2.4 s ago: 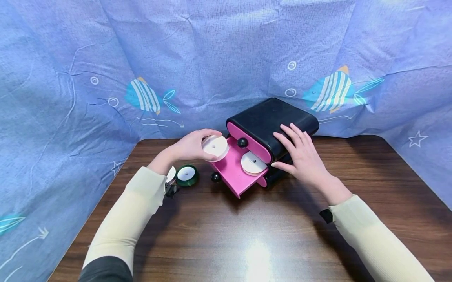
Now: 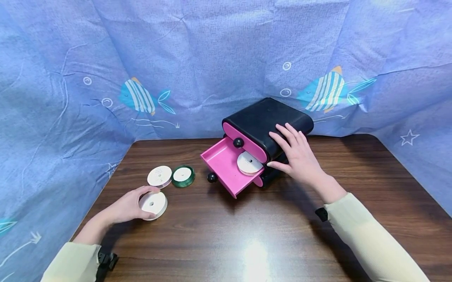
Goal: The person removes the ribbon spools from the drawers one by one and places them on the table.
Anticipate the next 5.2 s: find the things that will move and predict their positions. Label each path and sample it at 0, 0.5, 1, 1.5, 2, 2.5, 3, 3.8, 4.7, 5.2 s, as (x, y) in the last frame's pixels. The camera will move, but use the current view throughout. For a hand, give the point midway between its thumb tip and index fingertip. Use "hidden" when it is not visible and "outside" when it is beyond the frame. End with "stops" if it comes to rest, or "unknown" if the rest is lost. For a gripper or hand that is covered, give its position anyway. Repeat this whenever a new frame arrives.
white ribbon spool: (250, 162) (250, 162) (250, 162) (250, 162) (250, 162) (250, 162) (250, 163) (241, 169) (240, 170) (237, 169)
left hand: (156, 205) (154, 194) (166, 170) (208, 164) (236, 169) (243, 169) (248, 169) (237, 176) (242, 172) (240, 170)

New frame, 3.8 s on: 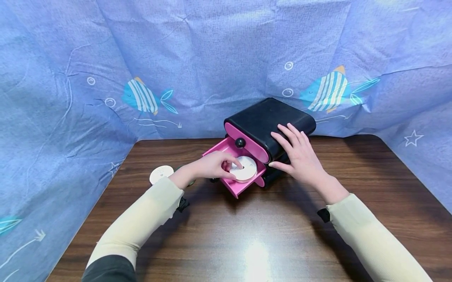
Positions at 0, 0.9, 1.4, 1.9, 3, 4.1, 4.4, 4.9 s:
white ribbon spool: (243, 168) (241, 170) (238, 168) (232, 164) (185, 181) (182, 197) (181, 200) (181, 201)
left hand: (239, 175) (243, 172) (241, 170) (235, 164) (186, 183) (182, 198) (181, 201) (180, 193)

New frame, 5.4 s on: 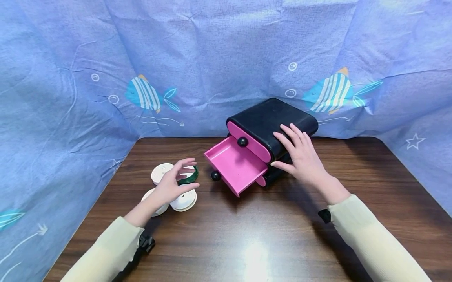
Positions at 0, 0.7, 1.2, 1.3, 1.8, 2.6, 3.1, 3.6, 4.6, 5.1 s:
pink drawer with black knob: (237, 166) (237, 166) (237, 165) (237, 164) (238, 163) (245, 159) (248, 157) stops
pink drawer with black knob: (261, 181) (261, 181) (261, 181) (261, 181) (261, 181) (261, 181) (261, 181) (261, 181) (249, 169) (248, 169)
left hand: (196, 174) (214, 178) (215, 176) (215, 175) (219, 171) (235, 162) (243, 158) (239, 160) (243, 169) (242, 170)

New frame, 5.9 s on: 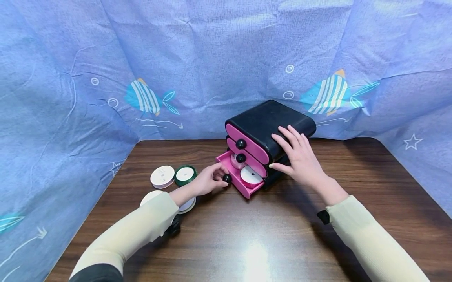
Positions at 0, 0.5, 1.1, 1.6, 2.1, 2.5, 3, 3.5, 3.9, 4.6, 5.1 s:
magenta ribbon spool: (251, 177) (251, 177) (251, 177) (251, 177) (251, 177) (251, 177) (251, 177) (251, 177) (251, 177) (239, 187) (238, 187)
left hand: (227, 180) (222, 185) (222, 186) (221, 186) (212, 193) (211, 191) (210, 178) (228, 178) (236, 183) (242, 190) (242, 189)

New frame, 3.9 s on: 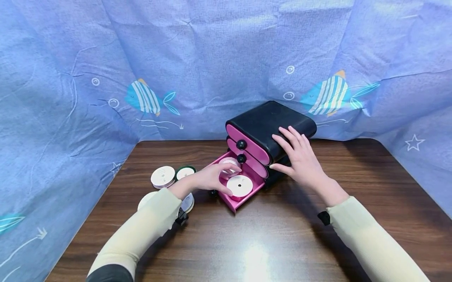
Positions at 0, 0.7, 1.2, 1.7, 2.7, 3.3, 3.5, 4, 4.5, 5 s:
magenta ribbon spool: (239, 187) (240, 187) (239, 187) (233, 179) (188, 193) (165, 219) (161, 226) (159, 234) stops
left hand: (237, 184) (242, 190) (242, 189) (236, 181) (189, 196) (167, 221) (163, 229) (159, 237) (161, 230) (180, 197)

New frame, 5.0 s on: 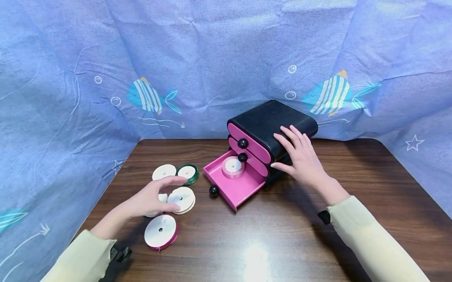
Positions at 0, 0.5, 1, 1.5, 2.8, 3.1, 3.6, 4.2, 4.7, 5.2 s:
light pink ribbon spool: (233, 167) (233, 167) (233, 167) (233, 167) (233, 173) (230, 170) (219, 165) (203, 184) (194, 202) (195, 220)
left hand: (182, 195) (207, 171) (221, 167) (233, 165) (235, 174) (231, 171) (219, 166) (203, 185) (195, 203) (197, 222)

